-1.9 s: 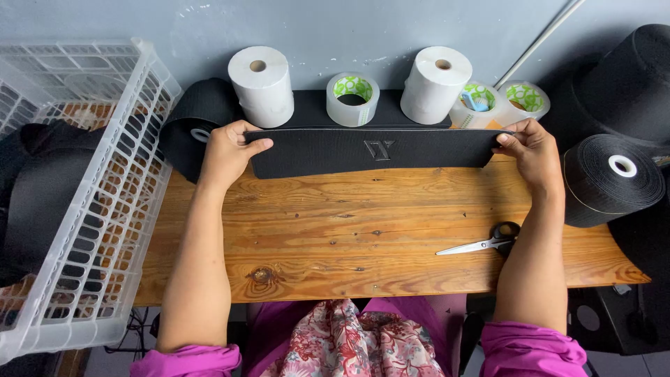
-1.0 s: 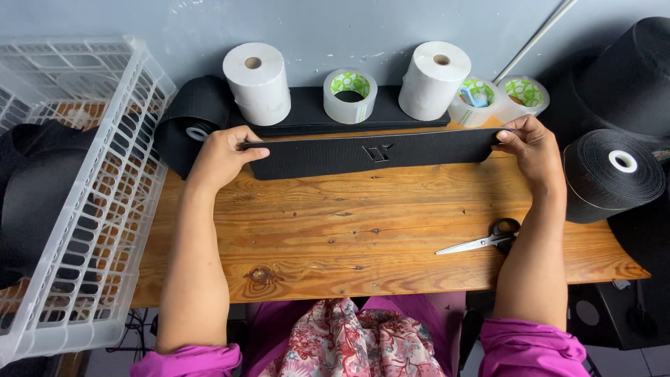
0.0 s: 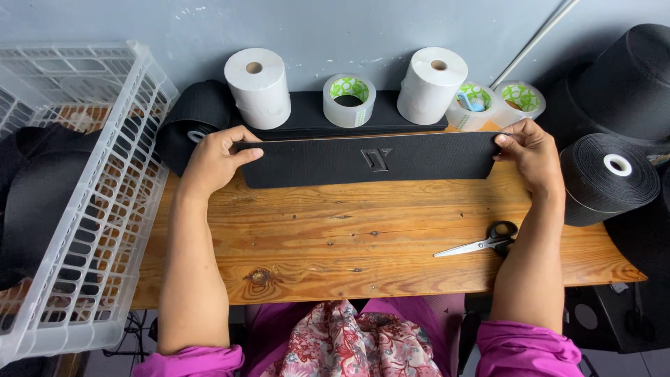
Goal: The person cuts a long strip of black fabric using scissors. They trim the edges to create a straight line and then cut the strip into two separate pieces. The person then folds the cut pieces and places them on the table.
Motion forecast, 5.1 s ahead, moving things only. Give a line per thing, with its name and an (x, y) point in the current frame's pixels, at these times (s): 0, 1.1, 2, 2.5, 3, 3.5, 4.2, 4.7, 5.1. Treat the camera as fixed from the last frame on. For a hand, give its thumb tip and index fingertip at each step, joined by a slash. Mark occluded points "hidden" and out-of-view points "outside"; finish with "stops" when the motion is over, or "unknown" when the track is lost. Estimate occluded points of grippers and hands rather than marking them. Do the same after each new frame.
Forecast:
layered black fabric strip with logo: (372, 159) (357, 193) (356, 200) (350, 211) (347, 214) stops
left hand: (262, 152)/(260, 150) (253, 123)/(258, 106) (312, 124)/(310, 119) (311, 108)/(308, 95) (323, 120)/(319, 111) (328, 136)/(328, 127) stops
right hand: (497, 138)/(505, 138) (476, 222)/(487, 226) (307, 112)/(311, 103) (339, 81)/(343, 83) (365, 109)/(365, 113) (365, 121)/(367, 124) stops

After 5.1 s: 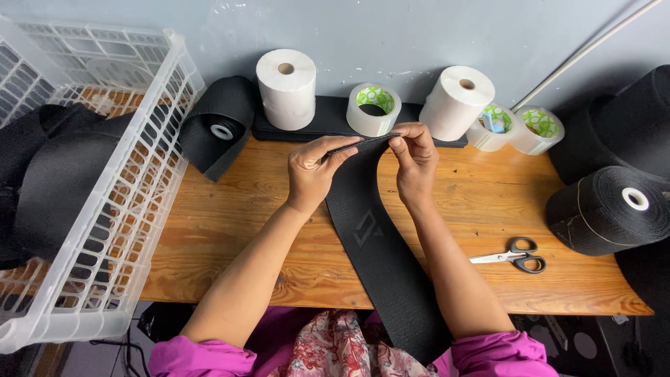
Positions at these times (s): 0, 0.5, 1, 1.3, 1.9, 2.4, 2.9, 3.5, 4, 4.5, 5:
left hand: (357, 146)/(358, 139) (357, 145)/(358, 140) (348, 139)/(350, 133) (347, 135)/(347, 129) (337, 129)/(337, 127) (343, 130)/(340, 133) (349, 132)/(347, 130) (348, 132)/(346, 129) (345, 131)/(344, 129) (345, 132)/(345, 127) (355, 137)/(351, 121)
right hand: (394, 135)/(395, 135) (394, 135)/(396, 135) (392, 134)/(395, 136) (391, 130)/(392, 133) (378, 124)/(380, 129) (379, 127)/(378, 133) (393, 127)/(390, 133) (393, 127)/(391, 135) (389, 127)/(387, 136) (389, 126)/(388, 133) (392, 124)/(391, 130)

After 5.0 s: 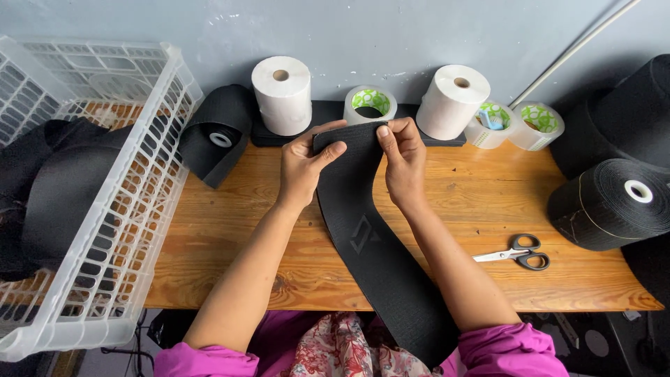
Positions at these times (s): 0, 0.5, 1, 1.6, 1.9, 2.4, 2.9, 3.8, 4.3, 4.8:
black-handled scissors: (511, 253) (511, 253) (511, 253) (511, 253) (511, 253) (511, 253) (511, 253) (465, 216) (475, 163) (431, 128)
left hand: (347, 140)/(343, 124) (351, 141)/(348, 129) (351, 142)/(352, 135) (344, 138)/(345, 133) (344, 138)/(345, 133) (340, 138)/(342, 133) (337, 138)/(340, 134) (338, 136)/(339, 132) (342, 136)/(343, 131) (343, 133)/(344, 128)
right hand: (384, 125)/(384, 132) (380, 128)/(380, 134) (376, 130)/(375, 135) (369, 131)/(366, 133) (369, 132)/(365, 128) (416, 136)/(416, 122) (468, 253)/(472, 238) (490, 224)/(483, 212) (462, 185)/(455, 182) (400, 160)/(407, 153)

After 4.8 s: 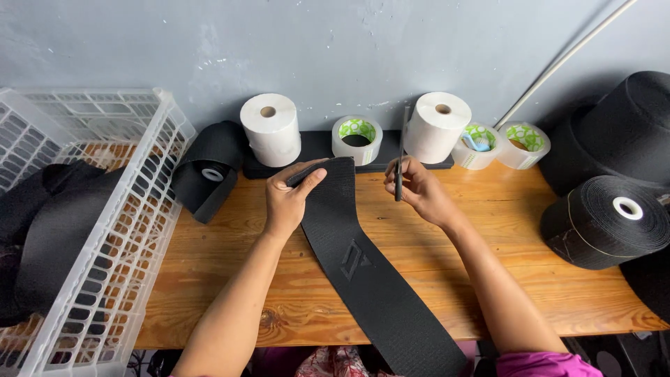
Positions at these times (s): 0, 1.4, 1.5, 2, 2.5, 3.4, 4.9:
layered black fabric strip with logo: (355, 258) (367, 226) (366, 227) (365, 229) (364, 229) (366, 229) (359, 227)
black-handled scissors: (400, 168) (396, 150) (395, 151) (391, 160) (390, 162) (389, 168) (407, 183)
left hand: (326, 168)/(327, 163) (349, 154)/(352, 152) (349, 156)/(352, 153) (349, 162)/(353, 157) (351, 163)/(353, 156) (350, 163)/(353, 159) (350, 169)/(353, 162)
right hand: (386, 189)/(393, 181) (390, 223)/(405, 186) (389, 224)/(404, 187) (390, 230)/(403, 190) (387, 230)/(403, 188) (388, 232)/(405, 195) (409, 223)/(425, 203)

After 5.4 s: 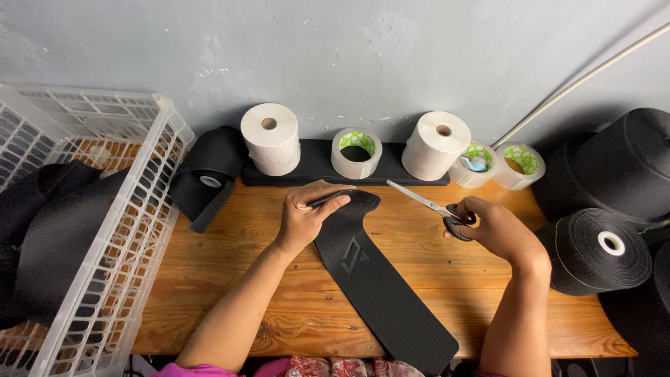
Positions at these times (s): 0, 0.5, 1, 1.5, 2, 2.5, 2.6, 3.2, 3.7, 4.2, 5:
layered black fabric strip with logo: (356, 254) (362, 250) (369, 244) (363, 246) (355, 243) (358, 235) (361, 238) (314, 206) (321, 217) (303, 232) (299, 239)
black-handled scissors: (438, 208) (426, 218) (417, 227) stops
left hand: (349, 195)/(352, 189) (370, 181)/(373, 175) (382, 164)/(385, 155) (395, 172)/(399, 163) (390, 172)/(390, 167) (372, 200)/(365, 186) (366, 220)/(361, 201) (305, 200)/(312, 173) (326, 204)/(333, 185) (423, 202)/(424, 196) (422, 212)/(424, 206)
right hand: (446, 232)/(455, 220) (439, 239)/(445, 218) (435, 249)/(444, 223) (399, 181)/(409, 156) (382, 166)/(388, 165) (406, 148)/(416, 148) (410, 146)/(420, 145) (437, 157)/(443, 156) (441, 202)/(444, 204) (438, 227)/(440, 228) (429, 233)/(430, 235)

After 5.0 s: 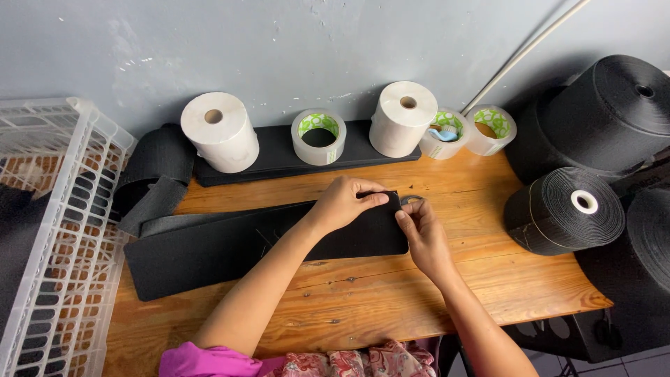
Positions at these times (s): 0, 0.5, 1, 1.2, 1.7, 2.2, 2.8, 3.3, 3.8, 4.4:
black-handled scissors: (410, 200) (410, 200) (405, 210) (403, 210) (404, 211) (406, 188) (398, 207) (390, 210) stops
left hand: (389, 195)/(391, 188) (386, 198)/(388, 189) (386, 198)/(391, 192) (385, 198)/(391, 193) (386, 198)/(390, 192) (385, 200)/(391, 193) (385, 203)/(392, 199) stops
right hand: (401, 214)/(402, 215) (412, 212)/(415, 208) (407, 230)/(414, 222) (408, 228)/(414, 220) (410, 228)/(420, 214) (422, 218)/(420, 210) (413, 250)/(418, 232) stops

